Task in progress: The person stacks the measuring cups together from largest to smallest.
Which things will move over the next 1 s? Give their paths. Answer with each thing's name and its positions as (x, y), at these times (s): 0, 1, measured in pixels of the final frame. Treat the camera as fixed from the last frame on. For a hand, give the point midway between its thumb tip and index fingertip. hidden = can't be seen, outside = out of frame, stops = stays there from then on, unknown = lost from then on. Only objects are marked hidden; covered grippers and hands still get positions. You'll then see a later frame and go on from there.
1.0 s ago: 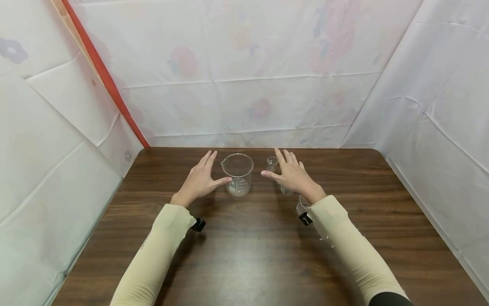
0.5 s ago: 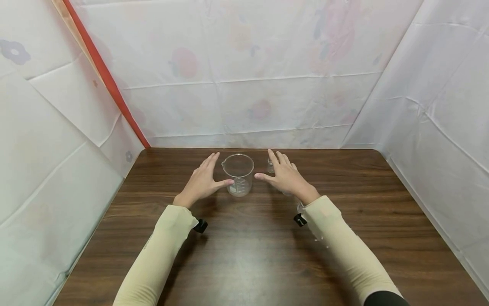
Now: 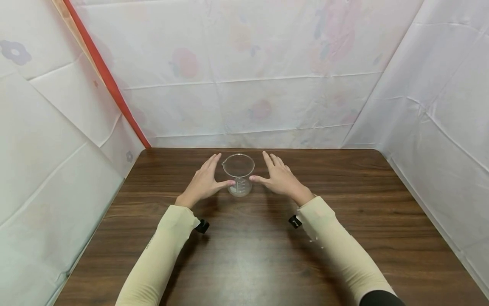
right hand: (251, 164) (241, 169)

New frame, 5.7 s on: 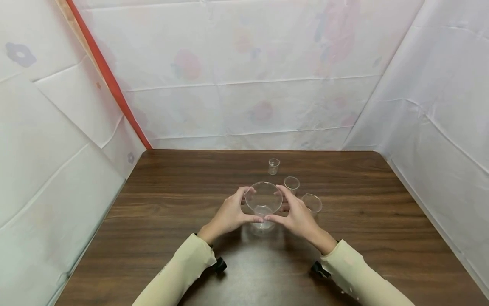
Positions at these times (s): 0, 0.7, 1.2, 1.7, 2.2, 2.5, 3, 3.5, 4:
right hand: (264, 203) (264, 206) (264, 206) (264, 205) (267, 204) (267, 203) (269, 200) (275, 197) (284, 195)

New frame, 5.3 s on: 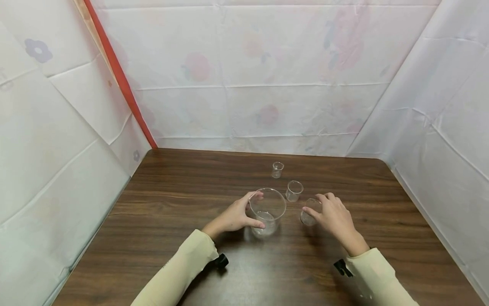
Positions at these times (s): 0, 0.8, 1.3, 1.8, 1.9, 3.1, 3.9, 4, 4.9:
medium glass beaker: (311, 212) (312, 212) (314, 213) (315, 213) (314, 213) (314, 210) (314, 206) (314, 205) (309, 197)
right hand: (304, 203) (307, 207) (308, 206) (310, 207) (310, 207) (309, 205) (309, 200) (308, 200) (303, 191)

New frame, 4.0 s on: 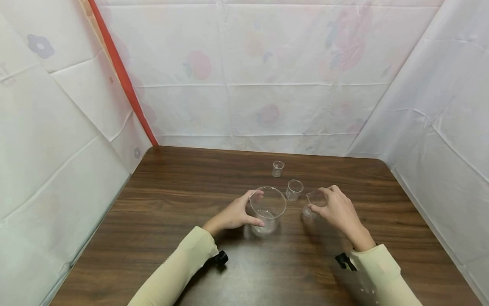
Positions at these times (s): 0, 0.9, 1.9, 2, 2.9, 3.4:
medium glass beaker: (314, 204) (310, 195) (302, 186) (300, 185) (288, 183) (280, 182)
right hand: (308, 199) (303, 190) (294, 180) (292, 179) (279, 179) (270, 180)

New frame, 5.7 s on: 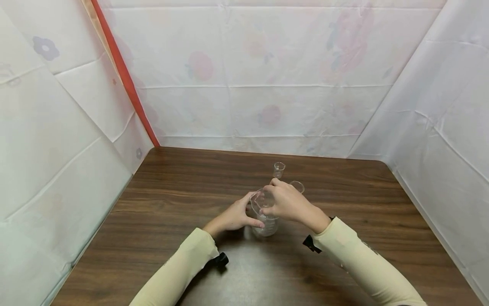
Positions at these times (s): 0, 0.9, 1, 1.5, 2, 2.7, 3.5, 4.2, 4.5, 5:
medium glass beaker: (265, 204) (265, 207) (265, 208) (264, 210) (264, 211) (265, 214) stops
right hand: (255, 203) (255, 206) (255, 206) (253, 207) (253, 210) (251, 211) (253, 213) (257, 213) (256, 213) (254, 212)

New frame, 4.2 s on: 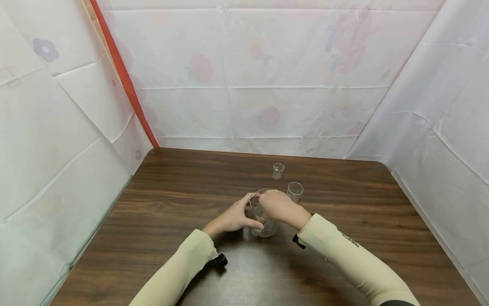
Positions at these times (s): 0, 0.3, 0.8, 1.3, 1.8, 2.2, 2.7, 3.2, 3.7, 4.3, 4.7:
right hand: (256, 214) (255, 214) (253, 213) (255, 211) (261, 194) (268, 185) (276, 181) (279, 182) (283, 183) (286, 189) (287, 191)

